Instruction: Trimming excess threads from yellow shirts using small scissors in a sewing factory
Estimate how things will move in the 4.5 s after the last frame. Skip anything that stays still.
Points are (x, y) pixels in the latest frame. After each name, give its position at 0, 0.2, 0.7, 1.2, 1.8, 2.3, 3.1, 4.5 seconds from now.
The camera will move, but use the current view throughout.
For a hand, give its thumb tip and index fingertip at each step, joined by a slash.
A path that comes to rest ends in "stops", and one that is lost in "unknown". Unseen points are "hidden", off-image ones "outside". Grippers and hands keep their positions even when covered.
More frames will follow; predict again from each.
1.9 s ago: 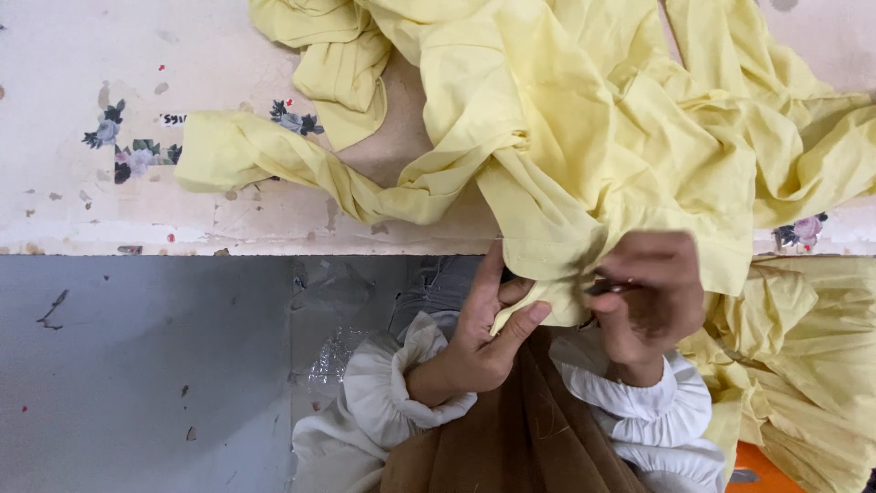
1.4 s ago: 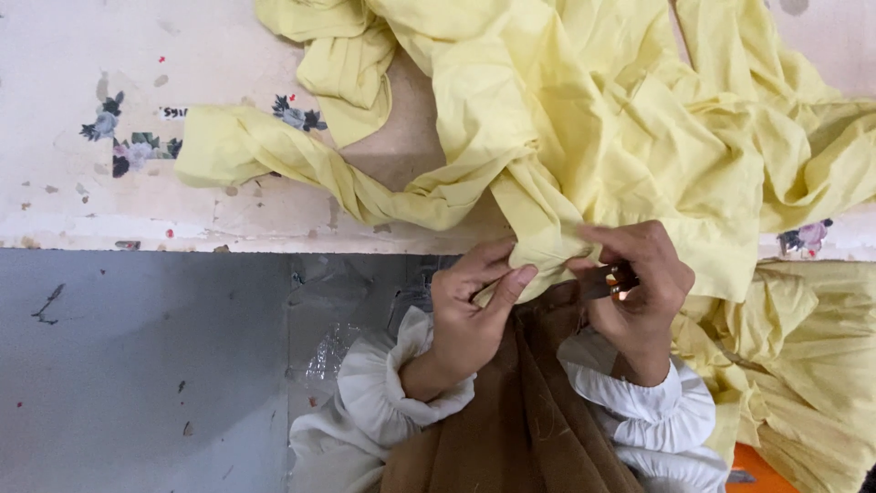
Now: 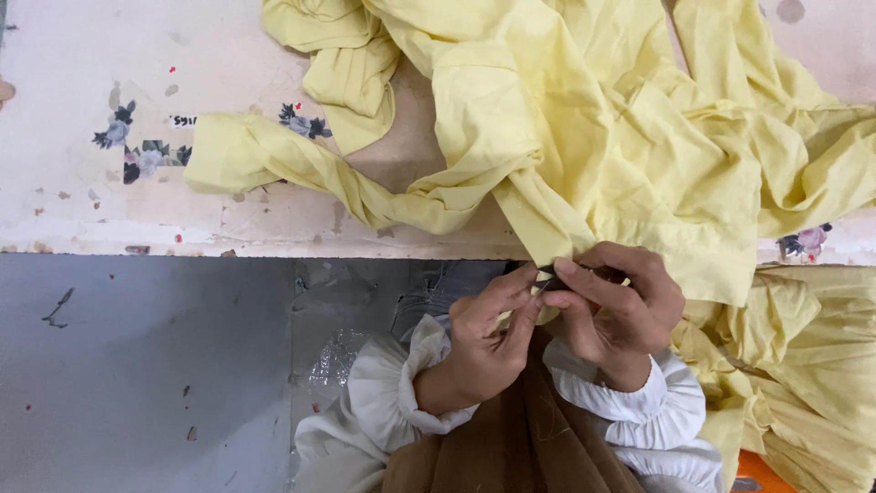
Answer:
yellow shirt: (582, 137) (582, 135) (573, 137) (577, 142) (578, 147) (586, 151) (578, 160) (566, 157)
small black thread snips: (572, 277) (575, 276) (620, 413) (579, 292) (612, 444) (605, 389) (597, 488) (605, 432)
left hand: (532, 297)/(530, 263) (523, 298)/(526, 268) (541, 311)/(513, 229) (541, 329)/(506, 221) (504, 330)/(468, 199) (526, 288)/(516, 252) (524, 281)/(516, 284) (526, 273)/(509, 274)
right hand: (547, 285)/(558, 264) (556, 269)/(555, 269) (580, 382)/(552, 365) (557, 304)/(571, 283) (550, 424)/(580, 411) (580, 359)/(566, 339) (543, 484)/(532, 434) (576, 408)/(558, 401)

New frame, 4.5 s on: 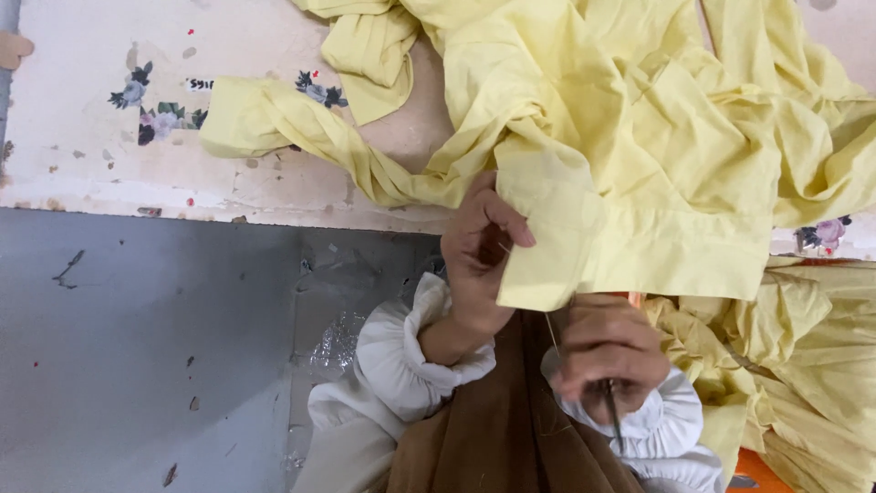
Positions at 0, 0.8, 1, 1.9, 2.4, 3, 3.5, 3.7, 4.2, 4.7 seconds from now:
yellow shirt: (589, 123) (597, 127) (600, 127) (599, 100) (558, 43) (556, 45) (547, 38) (547, 38) (542, 27) (525, 11)
small black thread snips: (612, 408) (572, 315) (595, 319) (799, 237) (741, 233) (684, 235) (612, 180) (605, 180) (656, 176) (768, 174)
left hand: (541, 242)/(523, 244) (548, 249)/(528, 249) (563, 253)/(535, 252) (543, 247)/(530, 269) (537, 221)/(495, 248) (538, 204)/(501, 232) (529, 197)/(493, 220) (530, 197)/(492, 222) (519, 147)/(475, 145) (644, 168)/(587, 51)
right hand: (584, 384)/(566, 377) (559, 313)/(570, 320) (556, 352)/(590, 309) (735, 185)/(716, 233) (653, 159)/(663, 146) (616, 203)/(605, 210) (583, 186)/(609, 165) (581, 180)/(604, 168) (584, 201)/(633, 103) (679, 183)/(688, 165)

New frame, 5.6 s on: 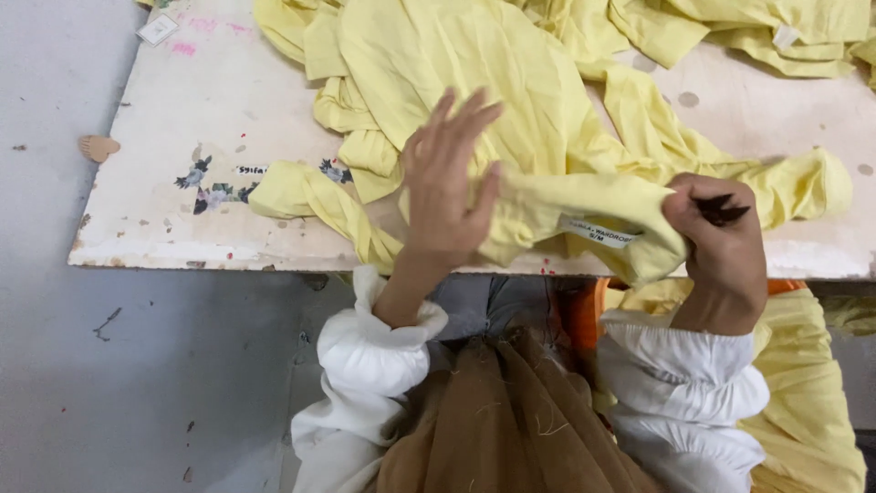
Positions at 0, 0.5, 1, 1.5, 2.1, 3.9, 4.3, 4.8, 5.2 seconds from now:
yellow shirt: (500, 144) (515, 164) (518, 166) (524, 129) (504, 135) (505, 112) (508, 115) (509, 117) (509, 126)
small black thread snips: (719, 210) (724, 298) (651, 277) (703, 230) (651, 216) (627, 193) (596, 209) (613, 248) (702, 290)
left hand: (503, 172)/(505, 117) (569, 206)/(576, 190) (604, 210)/(581, 173) (590, 191)/(573, 222) (535, 183)/(539, 219) (525, 185)/(530, 188) (532, 193)/(538, 190) (525, 191)/(534, 193) (501, 179)/(513, 178)
right hand: (665, 196)/(685, 224) (664, 255)/(662, 240) (614, 273)/(613, 267) (669, 205)/(663, 205) (637, 197)/(620, 185) (603, 216)/(615, 183) (584, 208)/(593, 208) (592, 248)/(599, 229) (692, 262)/(693, 242)

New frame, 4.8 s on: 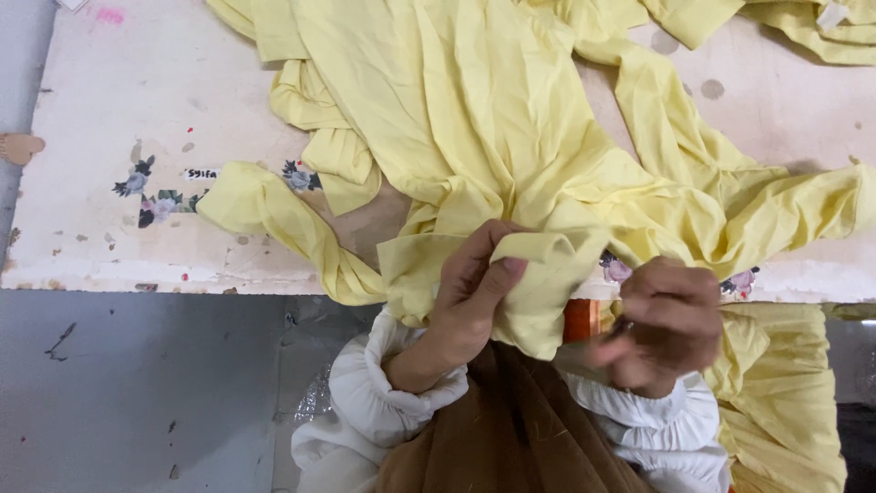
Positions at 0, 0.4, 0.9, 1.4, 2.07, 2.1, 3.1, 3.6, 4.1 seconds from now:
yellow shirt: (500, 157) (500, 155) (495, 158) (493, 158) (476, 141) (475, 138) (545, 68) (537, 136) hidden
small black thread snips: (623, 326) (725, 379) (637, 307) (617, 283) (747, 216) (764, 206) (832, 129) hidden hidden
left hand: (518, 257)/(529, 254) (489, 223)/(504, 218) (495, 245)/(503, 229) (500, 252)/(510, 260) (591, 278)/(562, 208) (550, 236)/(546, 181) outside (162, 92)/(211, 44) (127, 105)/(119, 60)
right hand: (597, 324)/(606, 298) (715, 343)/(718, 315) (594, 295)/(609, 271) (595, 280)/(618, 261) (695, 185)/(692, 189) (716, 175)/(710, 179) (686, 137)/(713, 98) unknown

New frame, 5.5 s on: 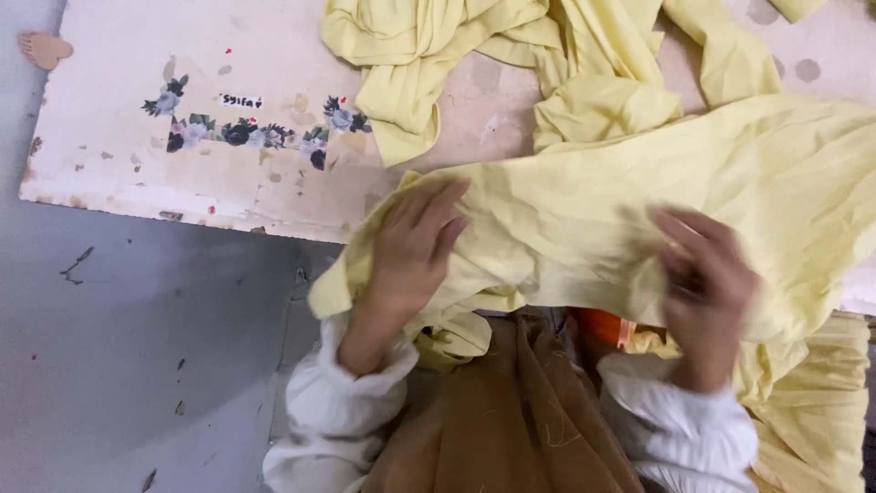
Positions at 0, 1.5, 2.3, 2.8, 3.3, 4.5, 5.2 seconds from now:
yellow shirt: (602, 226) (590, 239) (604, 222) (589, 99) (553, 131) (571, 126) (563, 122)
small black thread snips: (688, 285) (739, 176) (857, 263) outside hidden (798, 398) (763, 325)
left hand: (461, 222)/(460, 184) (438, 228)/(434, 240) (233, 2)/outside (105, 17)/outside (721, 300)/(737, 290) (762, 297)/(745, 306) (757, 301)/(740, 287)
right hand: (679, 254)/(674, 217) (676, 156)/(675, 171) unknown

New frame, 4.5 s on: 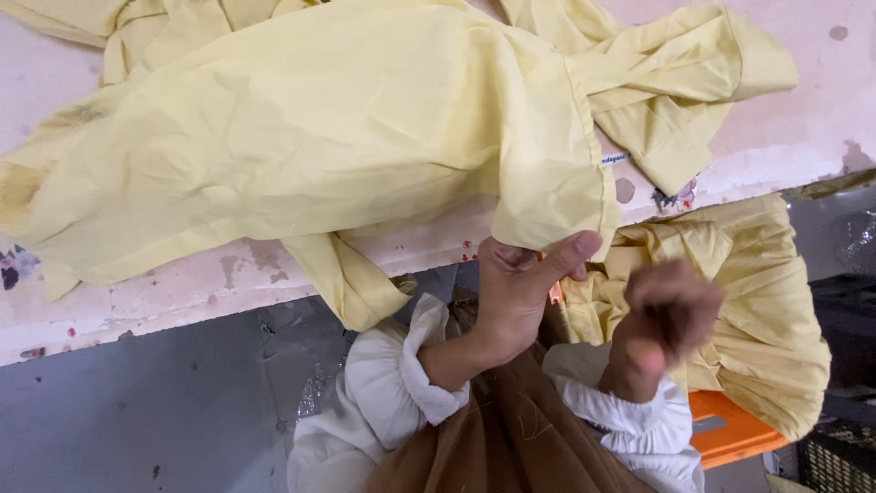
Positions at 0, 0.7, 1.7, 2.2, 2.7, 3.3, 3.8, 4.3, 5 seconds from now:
yellow shirt: (342, 137) (337, 134) (316, 146) (364, 159) (350, 178) (269, 226) (289, 205) (332, 207) (303, 226)
small black thread snips: (668, 326) (607, 268) (660, 312) hidden hidden (403, 307) (527, 205) (455, 223) (323, 256)
left hand: (591, 242)/(583, 255) (592, 247)/(577, 236) (578, 254)/(579, 254) (367, 277)/(343, 259) (268, 294)/(265, 283) (239, 319)/(251, 343) (92, 362)/(100, 344) (198, 359)/(199, 328) (122, 366)/(46, 396)
right hand: (645, 347)/(643, 306) (591, 282)/(619, 267) (626, 263)/(668, 239) (793, 253)/(783, 275) (641, 196)/(637, 174) (375, 305)/(365, 256) (501, 198)/(504, 190) (580, 204)/(566, 185) (287, 244)/(278, 255)

